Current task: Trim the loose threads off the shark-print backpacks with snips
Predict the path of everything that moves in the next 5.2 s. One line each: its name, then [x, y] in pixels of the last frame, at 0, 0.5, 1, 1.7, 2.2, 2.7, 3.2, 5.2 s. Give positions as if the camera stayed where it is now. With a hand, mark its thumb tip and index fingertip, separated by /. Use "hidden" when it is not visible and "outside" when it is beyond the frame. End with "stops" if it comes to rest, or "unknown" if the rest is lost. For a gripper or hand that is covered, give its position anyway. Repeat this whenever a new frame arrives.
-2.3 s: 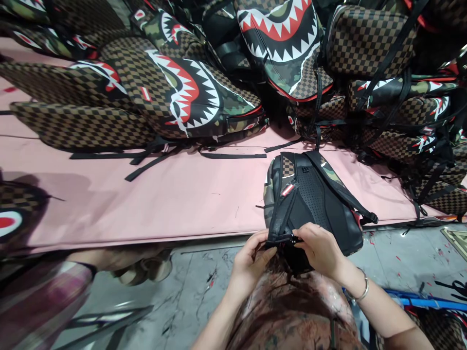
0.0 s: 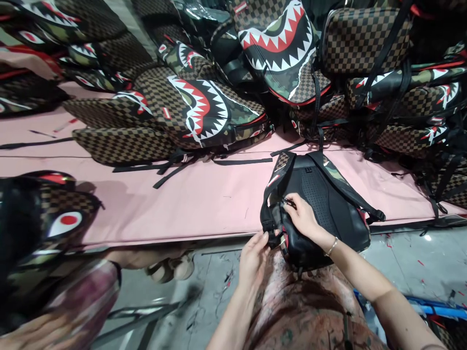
black thread snips with red end: [287, 204] [284, 224] [282, 224] [282, 216] [292, 223] [303, 232] [317, 243] [329, 232]
right hand: [287, 206]/[284, 202] [287, 224]/[283, 223] [284, 224]/[281, 223] [275, 225]/[278, 217] unknown

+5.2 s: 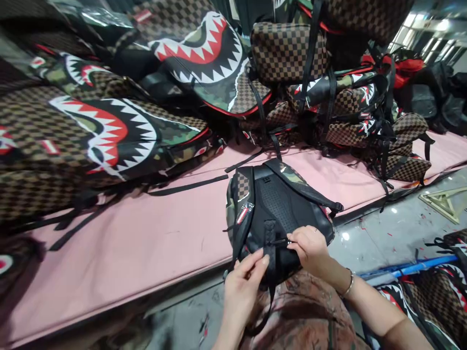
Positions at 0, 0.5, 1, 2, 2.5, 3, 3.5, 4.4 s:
black-backed camo and checkered shark backpack: hidden [278, 212] [275, 218] [234, 234] [229, 240] [230, 241] [228, 241] [236, 237]
black thread snips with red end: [286, 241] [282, 246] [315, 227] [287, 256] [281, 268] [282, 255] [276, 256] [273, 283]
right hand: [291, 243]/[286, 241] [287, 247]/[283, 246] [312, 227]/[310, 218] [267, 275]/[274, 261] [262, 285]/[270, 274] [282, 263]/[289, 258] [275, 262]/[281, 258] [277, 278]/[275, 280]

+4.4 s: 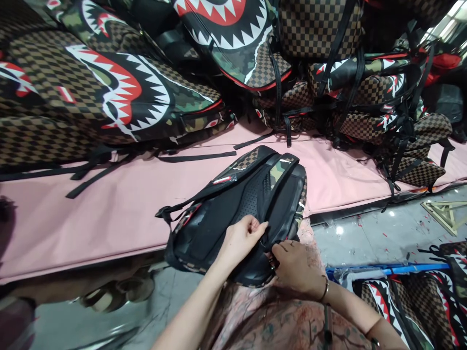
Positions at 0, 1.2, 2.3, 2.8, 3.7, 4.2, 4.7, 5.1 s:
black thread snips with red end: [271, 260] [281, 229] [299, 233] [294, 231] [265, 236] [261, 233] [267, 221] [250, 226]
left hand: [268, 224]/[257, 234] [265, 221]/[258, 226] [259, 217]/[253, 223] [268, 255]/[279, 244] [245, 244]/[249, 247] [250, 242]/[251, 253] [244, 246]/[252, 241] [220, 247]/[222, 243]
right hand: [275, 255]/[273, 257] [280, 234]/[277, 230] [287, 243]/[288, 231] [280, 234]/[283, 241] [266, 242]/[264, 237] [263, 237]/[263, 235] [246, 225]/[252, 229] [254, 228]/[250, 224]

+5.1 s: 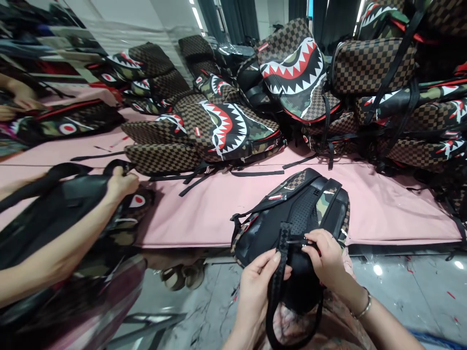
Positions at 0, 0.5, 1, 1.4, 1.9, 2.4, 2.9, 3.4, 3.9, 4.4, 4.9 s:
black-backed camo and checkered shark backpack: [293, 224] [292, 225] [288, 229] [284, 229] [273, 228] [273, 229] [272, 233] stops
black thread snips with red end: [304, 242] [294, 252] [349, 252] [327, 272] [316, 256] [306, 261] [321, 261] [327, 251] [328, 260] [328, 245] [325, 257]
left hand: [283, 256]/[280, 252] [281, 261]/[280, 256] [261, 257]/[269, 275] [305, 254]/[302, 265] [290, 237]/[289, 243] [289, 260]/[293, 254] [291, 250]/[289, 266] [310, 258]/[307, 265] [313, 262]/[315, 264] [303, 252]/[304, 266] [302, 250]/[301, 266]
right hand: [307, 244]/[304, 240] [298, 252]/[296, 253] [338, 253]/[336, 244] [323, 271]/[319, 268] [300, 260]/[307, 256] [295, 264]/[294, 260] [302, 267]/[310, 265] [326, 255]/[323, 249] [329, 264]/[325, 262] [329, 255]/[324, 255] [329, 265]/[324, 261]

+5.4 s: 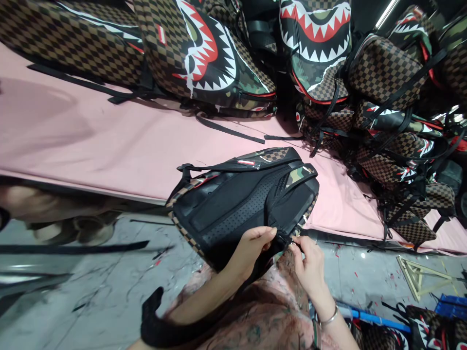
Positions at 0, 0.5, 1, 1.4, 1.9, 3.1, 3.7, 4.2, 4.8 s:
black-backed camo and checkered shark backpack: [244, 206] [243, 205] [244, 206] [245, 207] [244, 205] [257, 219] [270, 214] [267, 219] [266, 218]
black thread snips with red end: [293, 240] [293, 245] [289, 240] [289, 239] [299, 236] hidden [295, 210] [281, 209] [277, 207]
left hand: [279, 231]/[271, 245] [280, 225]/[262, 241] [282, 225]/[266, 241] [283, 224]/[268, 241] [282, 227]/[282, 245] [217, 194]/[224, 188] [262, 184]/[261, 172] [259, 207]/[257, 203] [259, 207]/[260, 200]
right hand: [294, 246]/[290, 244] [295, 251]/[293, 243] [291, 248]/[290, 239] [294, 247]/[291, 238] [294, 239]/[294, 231] unknown

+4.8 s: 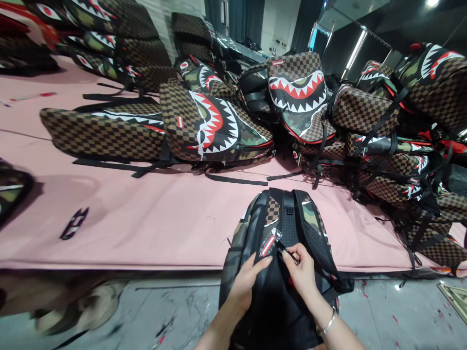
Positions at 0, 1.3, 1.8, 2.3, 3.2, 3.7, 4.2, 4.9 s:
black-backed camo and checkered shark backpack: [281, 269] [279, 265] [274, 258] [272, 259] stops
black thread snips with red end: [290, 255] [283, 230] [274, 227] [272, 226] [272, 226] [265, 232] [269, 227] [272, 225]
left hand: [273, 259]/[272, 249] [259, 258]/[260, 251] [251, 257]/[253, 255] stops
right hand: [285, 253]/[286, 257] [284, 231]/[281, 229] [276, 228]/[275, 228] [274, 227]/[275, 227] [272, 229]/[272, 229] [264, 235]/[264, 234] [271, 229]/[272, 227] [273, 228]/[273, 227]

